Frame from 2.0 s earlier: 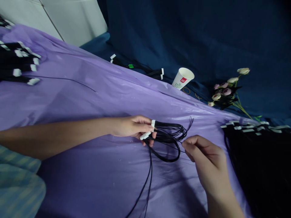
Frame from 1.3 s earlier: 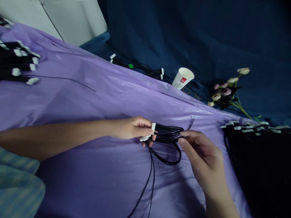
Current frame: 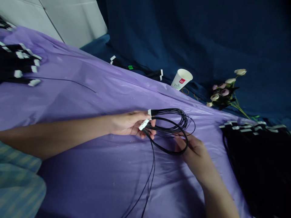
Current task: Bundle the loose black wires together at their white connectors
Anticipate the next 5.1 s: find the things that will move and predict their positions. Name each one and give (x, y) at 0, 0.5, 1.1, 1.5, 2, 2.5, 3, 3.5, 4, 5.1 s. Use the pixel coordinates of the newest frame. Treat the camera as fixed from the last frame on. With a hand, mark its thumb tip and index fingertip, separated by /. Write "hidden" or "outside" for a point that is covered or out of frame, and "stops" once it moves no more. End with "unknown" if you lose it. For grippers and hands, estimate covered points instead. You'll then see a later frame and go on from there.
black wire bundle with white connectors: (169, 128) (170, 128) (171, 128) (170, 126) (171, 123) (171, 132) (168, 139) (166, 139) (164, 138) (168, 134)
left hand: (154, 117)/(152, 126) (153, 115)/(151, 124) (154, 115)/(151, 124) (153, 113)/(153, 122) (154, 112)/(154, 120) (156, 120)/(153, 128) (155, 127)/(152, 135) (155, 130)/(151, 138) (157, 133)/(153, 141) (155, 122)/(153, 131)
right hand: (176, 136)/(173, 138) (164, 142)/(162, 145) (160, 145)/(159, 138) (188, 128)/(186, 133) (208, 133)/(200, 132) (243, 137)/(239, 128) (183, 142)/(179, 133) (177, 142)/(172, 138) (168, 140)/(165, 137) (185, 134)/(190, 130)

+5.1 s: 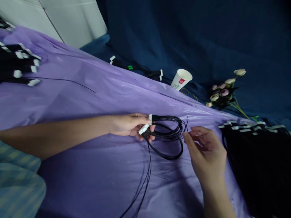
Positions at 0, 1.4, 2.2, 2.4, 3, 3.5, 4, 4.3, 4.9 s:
black wire bundle with white connectors: (167, 134) (169, 125) (169, 122) (170, 123) (168, 138) (166, 139) stops
left hand: (154, 122)/(152, 131) (154, 116)/(153, 124) (153, 114)/(152, 122) (155, 114)/(152, 122) (156, 128)/(152, 136) (157, 133)/(152, 141) (157, 134)/(151, 143) stops
right hand: (184, 134)/(188, 130) (160, 140)/(159, 147) (169, 141)/(168, 135) (184, 140)/(184, 130) (203, 144)/(211, 130) (176, 141)/(175, 143) (172, 142)/(170, 144) (171, 141)/(169, 146) (171, 142)/(169, 148)

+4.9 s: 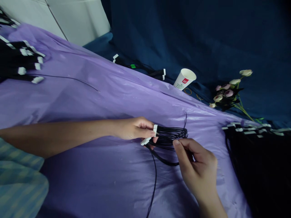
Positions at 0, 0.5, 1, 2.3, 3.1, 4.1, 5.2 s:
black wire bundle with white connectors: (169, 140) (168, 141) (165, 141) (173, 123) (175, 125) (171, 139) (168, 141)
left hand: (160, 136)/(155, 144) (159, 138)/(154, 145) (159, 139)/(154, 146) (156, 114)/(155, 121) (158, 117)/(156, 124) (160, 133)/(156, 141) (160, 134)/(155, 143)
right hand: (176, 143)/(174, 149) (175, 142)/(173, 153) (170, 142)/(168, 143) (181, 139)/(177, 139) (207, 140)/(219, 134) (182, 144)/(181, 142) (180, 145)/(176, 143)

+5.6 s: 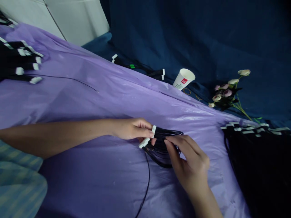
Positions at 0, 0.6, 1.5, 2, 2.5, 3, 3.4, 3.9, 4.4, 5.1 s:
black wire bundle with white connectors: (163, 142) (167, 139) (172, 116) (171, 122) (172, 130) (169, 137) (170, 140) (177, 154) (186, 170) (182, 182)
left hand: (159, 138)/(153, 147) (157, 129)/(154, 138) (151, 108)/(152, 114) (151, 109)/(150, 117) (154, 118)/(151, 126) (155, 128)/(151, 137) (158, 136)/(154, 143) (163, 149)/(158, 154) (173, 164)/(162, 163) (170, 167)/(162, 167)
right hand: (169, 143)/(166, 141) (179, 138)/(179, 133) (186, 138)/(181, 134) (193, 143)/(189, 141) (216, 139)/(204, 131) (233, 147)/(229, 140) (179, 148)/(178, 152) (186, 160)/(183, 164) (201, 177)/(197, 186) (193, 182)/(179, 177)

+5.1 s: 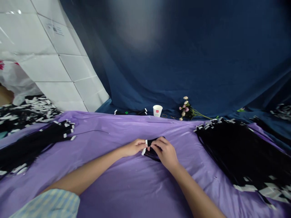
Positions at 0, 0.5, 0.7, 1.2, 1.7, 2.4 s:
black wire bundle with white connectors: (154, 150) (160, 154) (167, 157) (167, 160) (163, 156) (159, 150)
left hand: (149, 146)/(148, 150) (149, 162)/(146, 162) (150, 165)/(146, 164) (149, 185)/(151, 169) (146, 191)/(146, 175) (136, 169)/(140, 175)
right hand: (153, 144)/(151, 146) (162, 142)/(163, 139) (169, 140)/(168, 138) (190, 132)/(176, 135) (176, 128)/(171, 124) (163, 133)/(164, 131)

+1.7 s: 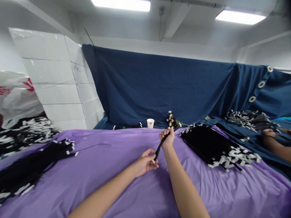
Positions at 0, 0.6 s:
left hand: (157, 154)/(155, 153) (149, 148)/(151, 155)
right hand: (167, 125)/(164, 125) (160, 131)/(160, 131)

